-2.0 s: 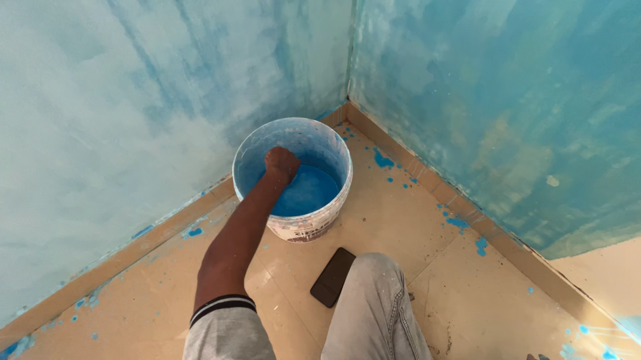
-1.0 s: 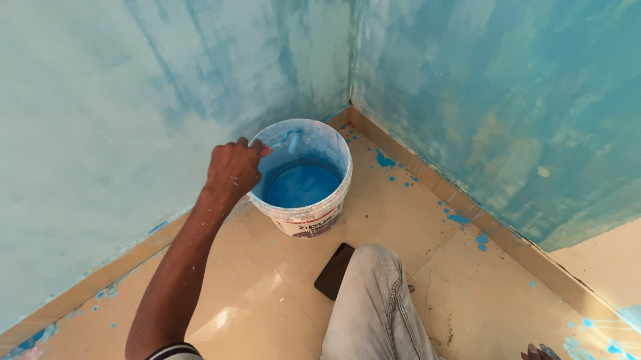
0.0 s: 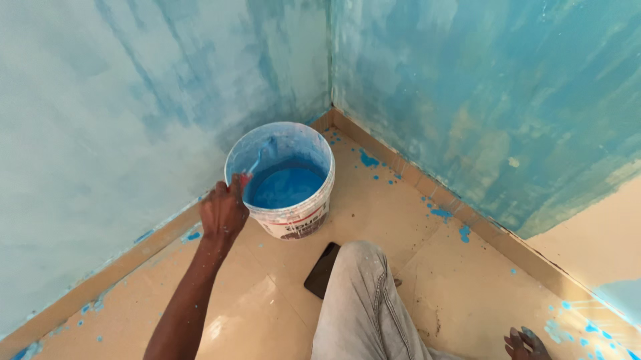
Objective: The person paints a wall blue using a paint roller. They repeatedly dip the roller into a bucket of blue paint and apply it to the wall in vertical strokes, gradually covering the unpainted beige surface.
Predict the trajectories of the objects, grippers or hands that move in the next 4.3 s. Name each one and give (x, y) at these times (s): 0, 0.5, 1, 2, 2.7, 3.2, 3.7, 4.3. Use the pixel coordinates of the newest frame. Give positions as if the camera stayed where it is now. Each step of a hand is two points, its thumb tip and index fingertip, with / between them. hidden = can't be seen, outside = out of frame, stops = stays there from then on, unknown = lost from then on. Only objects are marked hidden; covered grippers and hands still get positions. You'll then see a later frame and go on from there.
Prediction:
small paint roller with red handle: (255, 164) (253, 162) (248, 160) (260, 183) (350, 168) (490, 263) (500, 264) (500, 263)
left hand: (239, 186)/(236, 173) (242, 189)/(234, 174) (237, 191)/(232, 178) (249, 210)/(251, 196) (346, 204)/(343, 190) (474, 285)/(473, 272) (489, 284)/(487, 275) (490, 284)/(490, 276)
right hand: (510, 315)/(524, 315) (512, 322)/(522, 320) (511, 324)/(521, 322) (512, 328)/(521, 324) (471, 286)/(469, 276) (475, 283)/(467, 280) (484, 277)/(480, 274) (483, 278)/(479, 275)

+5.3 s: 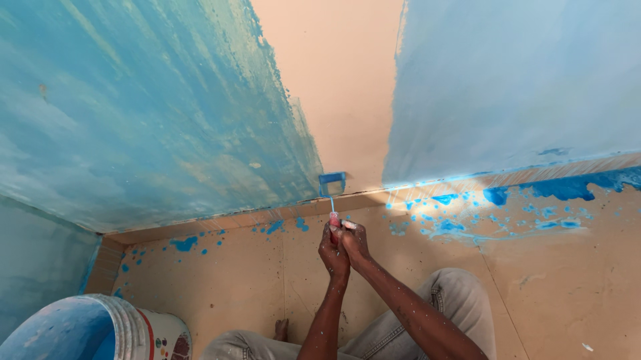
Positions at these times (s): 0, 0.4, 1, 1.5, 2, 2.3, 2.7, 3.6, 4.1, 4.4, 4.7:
small paint roller with red handle: (333, 204) (325, 176) (308, 106) (325, 174) (317, 156) (302, 117) (319, 173) (301, 127) (317, 167) (287, 101) (296, 108)
left hand: (340, 230)/(334, 220) (335, 209)/(326, 194) (321, 148)/(315, 134) (338, 206)/(322, 192) (320, 188)/(316, 173) (313, 159)/(308, 144) (329, 203)/(317, 190) (313, 166)/(303, 148) (322, 195)/(318, 181) (312, 138)/(307, 127) (321, 141)/(316, 132)
right hand: (334, 228)/(332, 228) (327, 203)/(327, 203) (312, 147)/(308, 142) (328, 202)/(332, 204) (321, 188)/(322, 188) (306, 156)/(303, 150) (322, 202)/(323, 201) (305, 164)/(303, 160) (321, 196)/(322, 196) (301, 140)/(305, 142) (310, 144)/(313, 147)

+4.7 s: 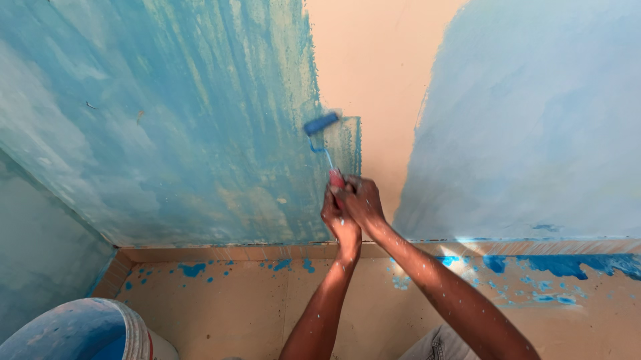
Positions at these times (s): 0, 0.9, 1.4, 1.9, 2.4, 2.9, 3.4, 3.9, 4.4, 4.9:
small paint roller with red handle: (329, 159) (344, 138) (341, 205) (335, 118) (339, 188) (345, 118) (338, 177) (340, 109) (339, 167) (326, 126)
left hand: (346, 189)/(342, 181) (344, 176)/(340, 161) (348, 230)/(337, 215) (350, 155)/(343, 144) (342, 214)/(336, 203) (349, 155)/(341, 141) (341, 204)/(336, 191) (347, 147)/(337, 131) (343, 198)/(337, 184) (338, 160)/(336, 151)
right hand: (336, 191)/(338, 193) (340, 174)/(336, 169) (341, 231)/(339, 224) (338, 155)/(337, 158) (338, 215)/(335, 210) (342, 154)/(339, 156) (335, 204)/(336, 206) (338, 144)/(336, 145) (337, 197)/(337, 199) (331, 160)/(332, 161)

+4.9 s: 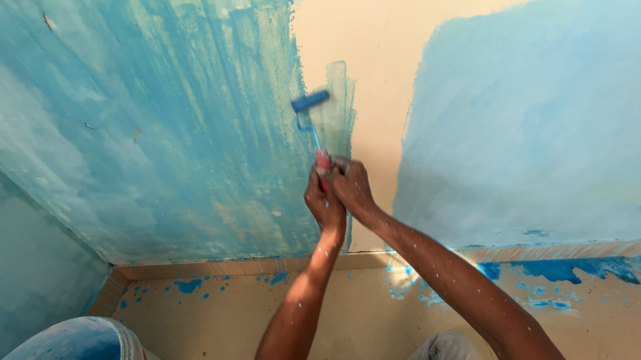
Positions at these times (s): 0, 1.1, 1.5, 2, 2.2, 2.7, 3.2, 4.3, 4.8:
small paint roller with red handle: (317, 139) (309, 90) (318, 173) (299, 61) (300, 74) (305, 131) (314, 53) (325, 129) (325, 65)
left hand: (329, 172)/(327, 163) (316, 132)/(310, 121) (324, 200)/(316, 186) (308, 106)/(301, 93) (309, 117)/(300, 102) (315, 164)/(306, 148) (336, 93)/(327, 83) (328, 164)/(317, 147) (333, 107)/(319, 91)
right hand: (322, 172)/(323, 173) (306, 129)/(305, 127) (316, 198)/(314, 194) (299, 104)/(297, 103) (299, 115)/(298, 115) (302, 160)/(304, 163) (323, 94)/(323, 97) (319, 161)/(317, 159) (320, 103)/(319, 104)

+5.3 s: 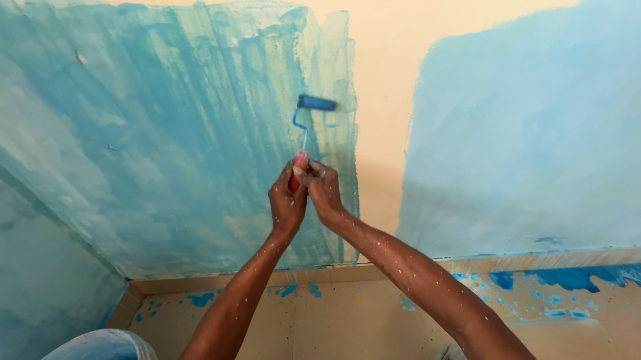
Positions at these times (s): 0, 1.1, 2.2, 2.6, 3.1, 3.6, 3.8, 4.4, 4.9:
small paint roller with red handle: (304, 140) (341, 126) (345, 123) (351, 198) (352, 177) (356, 225) (354, 197) (357, 258) (357, 246)
left hand: (307, 171)/(295, 153) (351, 157)/(343, 143) (355, 159)/(343, 147) (360, 223)/(346, 212) (360, 207)/(347, 197) (362, 250)/(354, 239) (363, 229)/(350, 218) (364, 279)/(355, 269) (363, 272)/(354, 260)
right hand: (296, 166)/(294, 165) (340, 155)/(339, 157) (345, 159)/(343, 157) (350, 223)/(348, 220) (352, 206)/(349, 205) (355, 249)/(353, 245) (355, 228)/(352, 224) (357, 280)/(355, 278) (356, 272)/(354, 265)

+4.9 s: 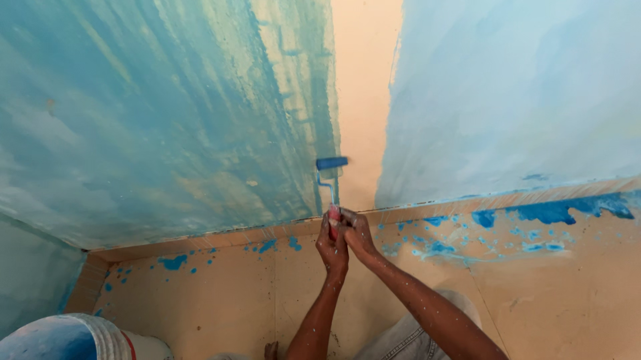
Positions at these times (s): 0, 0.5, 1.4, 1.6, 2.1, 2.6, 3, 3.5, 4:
small paint roller with red handle: (333, 195) (334, 222) (336, 242) (334, 244) (332, 248) (329, 240) (325, 235) (317, 218) (317, 224)
left hand: (340, 223)/(329, 210) (340, 246)/(332, 234) (341, 262)/(337, 255) (340, 267)/(335, 259) (340, 271)/(332, 263) (336, 262)/(331, 253) (331, 257)/(329, 251) (325, 247)/(318, 237) (324, 247)/(318, 238)
right hand: (332, 223)/(330, 215) (334, 245)/(332, 239) (336, 261)/(333, 261) (335, 266)/(333, 266) (333, 268)/(332, 270) (330, 261)/(328, 261) (327, 256)/(325, 258) (319, 244)/(317, 240) (319, 246)/(317, 246)

